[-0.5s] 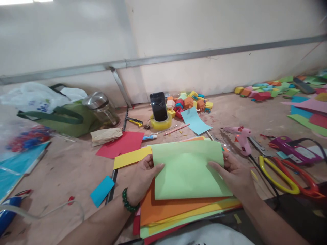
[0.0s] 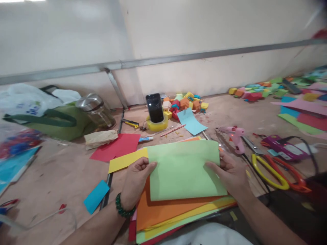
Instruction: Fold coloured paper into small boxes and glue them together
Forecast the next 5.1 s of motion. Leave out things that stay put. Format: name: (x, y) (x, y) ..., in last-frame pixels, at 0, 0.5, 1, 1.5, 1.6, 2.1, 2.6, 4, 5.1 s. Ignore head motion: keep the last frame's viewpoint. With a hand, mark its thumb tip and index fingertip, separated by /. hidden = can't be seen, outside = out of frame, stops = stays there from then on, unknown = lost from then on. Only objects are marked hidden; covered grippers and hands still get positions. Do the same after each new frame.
light green paper sheet: (185, 170) (181, 175) (185, 175) (183, 177) (182, 178) (185, 179) (185, 180) (182, 179) (185, 178)
right hand: (203, 161)/(201, 154) (207, 160)/(204, 161) (208, 160)/(205, 154) (208, 159)/(202, 157) (209, 159)/(203, 158) (208, 159)/(205, 160) (207, 158)/(205, 164) (208, 154)/(212, 164) (204, 156)/(212, 166)

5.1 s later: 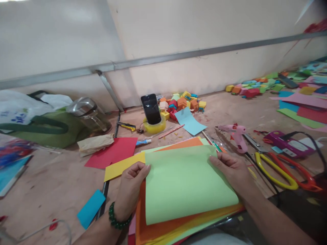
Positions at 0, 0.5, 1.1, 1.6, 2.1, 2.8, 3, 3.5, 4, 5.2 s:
light green paper sheet: (187, 184) (181, 184) (185, 183) (185, 184) (180, 185) (185, 183) (185, 183) (185, 183) (182, 185) (180, 179)
right hand: (205, 158)/(215, 168) (209, 156)/(216, 166) (206, 159)/(213, 168) (207, 158)/(214, 168) (209, 157)/(215, 166) (207, 160)/(210, 166) (206, 160)/(209, 165) (207, 160)/(212, 167) (206, 158)/(215, 168) (203, 158)/(212, 165)

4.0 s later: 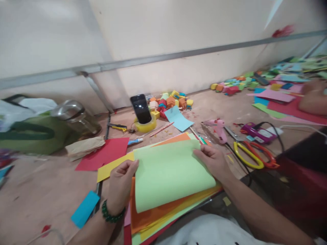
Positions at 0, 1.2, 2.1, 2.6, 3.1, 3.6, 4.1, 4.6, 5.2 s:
light green paper sheet: (172, 175) (171, 171) (173, 168) (176, 166) (174, 163) (174, 166) (175, 166) stops
left hand: (141, 161)/(136, 172) (143, 158)/(135, 169) (154, 160)/(155, 166) (172, 171)/(172, 164) (158, 174)/(174, 178) (163, 179)/(173, 180) (160, 176)/(174, 179) (175, 191)/(181, 184) (167, 218)/(162, 202)
right hand: (191, 150)/(200, 159) (190, 151)/(198, 156) (188, 152)/(193, 155) (188, 155)/(183, 147) (190, 180)/(178, 184) (182, 194)/(179, 194) (185, 198)/(182, 195) (204, 190)/(200, 194) (195, 193)/(190, 197)

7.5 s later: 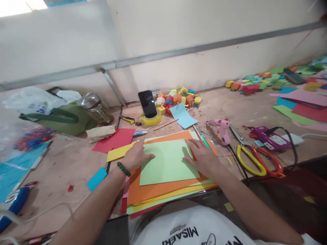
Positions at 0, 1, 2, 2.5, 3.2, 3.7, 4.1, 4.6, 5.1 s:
green utility knife: (206, 143) (206, 143) (206, 143) (206, 143) (206, 143) (206, 143) (206, 143) (206, 143) (212, 147)
red and white pencil: (199, 135) (199, 135) (199, 135) (199, 135) (199, 135) (199, 135) (199, 135) (213, 139) (212, 142)
left hand: (154, 154)/(147, 142) (152, 154)/(154, 144) (156, 151)/(153, 147) (155, 146)/(154, 139) (150, 150)/(148, 145) (159, 179)/(168, 167) (166, 167)/(167, 156) (173, 162)/(167, 146) (171, 156)/(169, 149)
right hand: (185, 155)/(184, 142) (186, 156)/(185, 141) (185, 155)/(185, 140) (194, 143)/(197, 132) (191, 149)/(185, 147) unknown

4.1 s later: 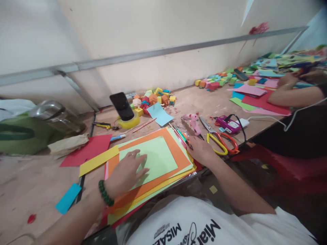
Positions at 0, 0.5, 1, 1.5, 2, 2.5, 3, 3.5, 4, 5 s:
green utility knife: (184, 139) (184, 139) (185, 140) (194, 140) (193, 162) (197, 163) (195, 165) (189, 168) (186, 171) (183, 176)
left hand: (147, 168)/(147, 157) (153, 161)/(147, 146) (151, 156)/(148, 149) (150, 150)/(149, 148) (154, 153)/(152, 141) (162, 170)/(166, 154) (163, 170)/(166, 154) unknown
right hand: (188, 145)/(187, 142) (193, 138)/(194, 141) (190, 143)/(188, 138) (199, 142)/(195, 139) (195, 163)/(196, 164) (198, 165)/(197, 165) (197, 166)/(194, 164) (193, 169)/(190, 168) (189, 171)/(186, 171) (190, 176)/(187, 176)

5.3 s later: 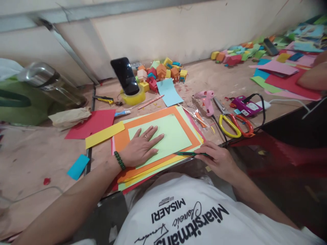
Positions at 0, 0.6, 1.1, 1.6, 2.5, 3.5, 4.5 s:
green utility knife: (192, 154) (181, 158) (170, 163) (171, 164) (194, 118) (197, 123) (197, 123)
right hand: (196, 154)/(194, 155) (191, 158)/(187, 159) (180, 163)/(178, 163) (177, 165)/(175, 165) (201, 124)/(196, 121) (183, 151)/(177, 150) (184, 147)/(177, 148)

